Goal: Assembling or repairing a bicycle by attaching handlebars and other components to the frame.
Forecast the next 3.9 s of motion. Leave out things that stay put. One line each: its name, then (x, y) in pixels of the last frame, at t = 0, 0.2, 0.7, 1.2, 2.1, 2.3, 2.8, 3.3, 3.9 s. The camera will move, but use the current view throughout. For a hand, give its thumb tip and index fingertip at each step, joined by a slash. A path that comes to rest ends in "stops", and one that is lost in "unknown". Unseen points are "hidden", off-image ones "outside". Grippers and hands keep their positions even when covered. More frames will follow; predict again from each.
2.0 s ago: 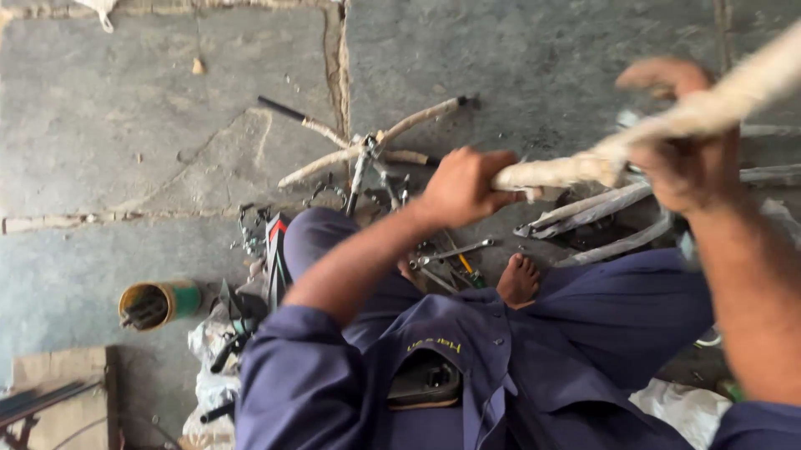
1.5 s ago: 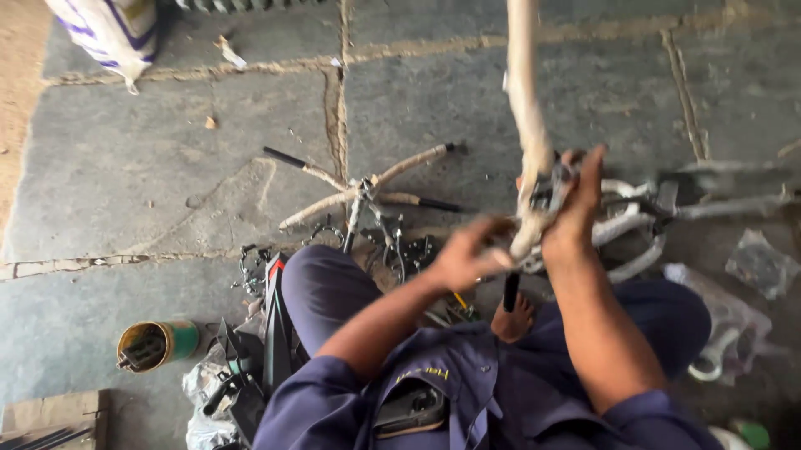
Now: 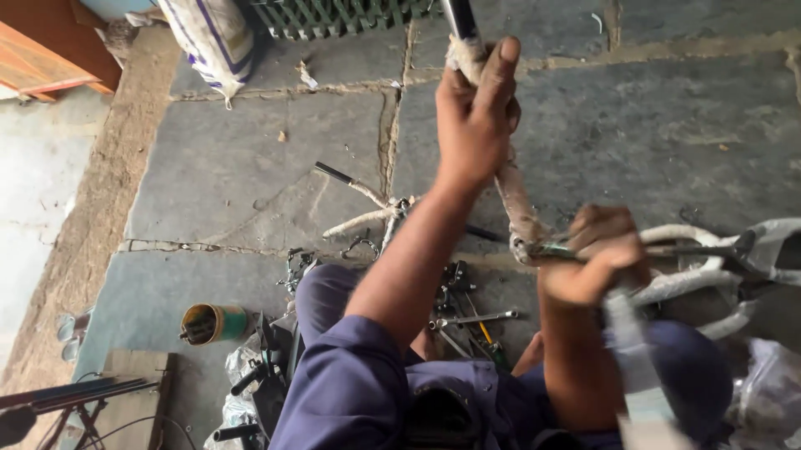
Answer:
paper-wrapped handlebar with bare black ends and stem: (528, 246) (525, 266) (519, 253) (497, 231) (531, 245) (532, 252) (548, 245) (595, 228) (522, 260)
left hand: (501, 49)/(496, 56) (496, 89)/(506, 94) (522, 113)/(521, 115) (459, 21)/(456, 32) (484, 116)/(480, 133) (462, 70)/(474, 83) (546, 139)/(552, 151) (510, 348)/(520, 300) (456, 228)/(497, 250)
right hand: (626, 251)/(591, 251) (658, 201)/(600, 234) (638, 186)/(590, 213) (614, 188)/(570, 210) (623, 164)/(590, 203) (628, 187)/(593, 221) (655, 188)/(611, 217) (713, 212)/(656, 218) (589, 232)/(568, 244)

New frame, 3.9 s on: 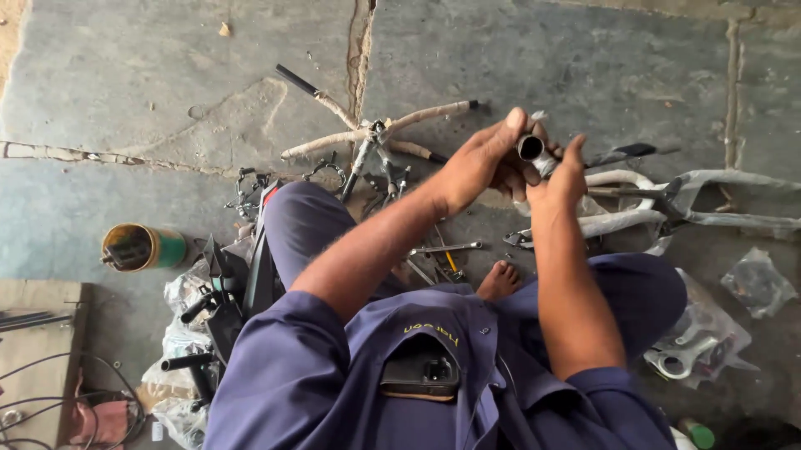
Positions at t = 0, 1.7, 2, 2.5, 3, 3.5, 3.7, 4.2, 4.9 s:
paper-wrapped handlebar with bare black ends and stem: (538, 160) hidden (556, 138) (526, 89) (519, 87) (521, 86) (527, 90) (524, 92) (548, 93)
pliers with one red handle: (419, 270) (419, 270) (419, 270) (419, 270) (453, 243) (555, 159) (624, 79) outside (630, 19)
right hand: (590, 137)/(565, 149) (454, 268)/(462, 263) (441, 280)/(443, 280) (449, 275)/(453, 265) (452, 268)/(471, 246) (557, 217)/(557, 205) (602, 205)/(603, 182) (682, 96)/(680, 57) (716, 91)/(747, 14)

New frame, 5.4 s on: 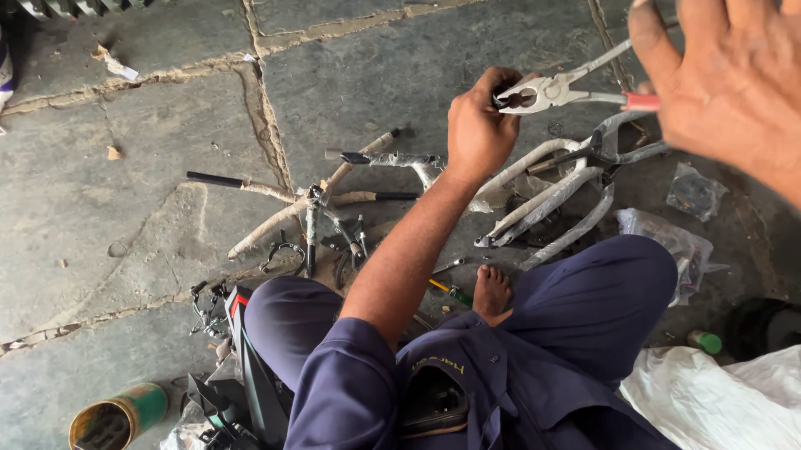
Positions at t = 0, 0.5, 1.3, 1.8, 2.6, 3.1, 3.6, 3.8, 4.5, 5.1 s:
paper-wrapped handlebar with bare black ends and stem: (466, 150) (442, 175) (445, 170) (446, 170) (486, 143) (483, 137) (460, 157) (456, 154) (453, 150) (450, 141)
pliers with one red handle: (573, 91) (569, 79) (559, 60) (576, 62) (594, 63) (591, 62) (632, 89) (558, 180) (590, 222) (589, 214)
left hand: (523, 96)/(516, 82) (518, 89)/(508, 75) (502, 73)/(493, 55) (510, 77)/(502, 59) (545, 109)/(538, 96) (533, 105)/(528, 88) (531, 117)/(537, 103) (521, 115)/(521, 105) (505, 134)/(516, 114) (516, 110)/(499, 95)
right hand: (643, 75)/(640, 1) (639, 34)/(643, 7) (632, 38)/outside unknown

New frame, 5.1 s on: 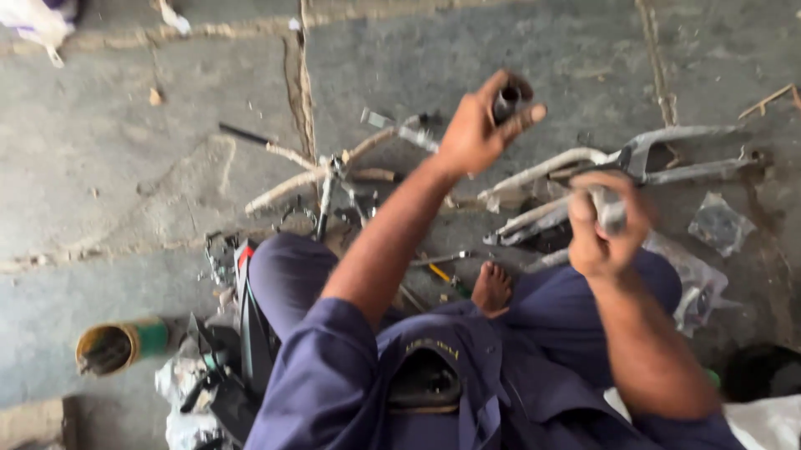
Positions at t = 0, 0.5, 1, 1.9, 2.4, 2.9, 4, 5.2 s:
paper-wrapped handlebar with bare black ends and stem: (469, 140) (486, 144) (475, 157) (438, 161) (434, 184) (402, 189) (509, 191) (476, 184)
pliers with one red handle: (607, 210) (714, 275) (561, 120) (690, 190) (673, 233) (491, 239) (420, 243) hidden
curved handlebar fully wrapped in beige paper: (330, 165) (330, 165) (330, 165) (330, 165) (330, 165) (330, 165) (299, 169) (435, 166)
left hand: (539, 115)/(523, 98) (547, 107)/(521, 99) (540, 108)/(512, 101) (480, 144)/(464, 140) (469, 169)/(468, 131) (387, 121)/(386, 138) (362, 182)/(357, 183) (459, 232)/(445, 209)
right hand: (578, 199)/(579, 190) (644, 152)/(693, 146) (598, 137)/(625, 139) (623, 178)/(634, 166) (589, 193)/(601, 188) (477, 249)/(494, 244) (510, 204)/(516, 194) (502, 180)/(483, 158)

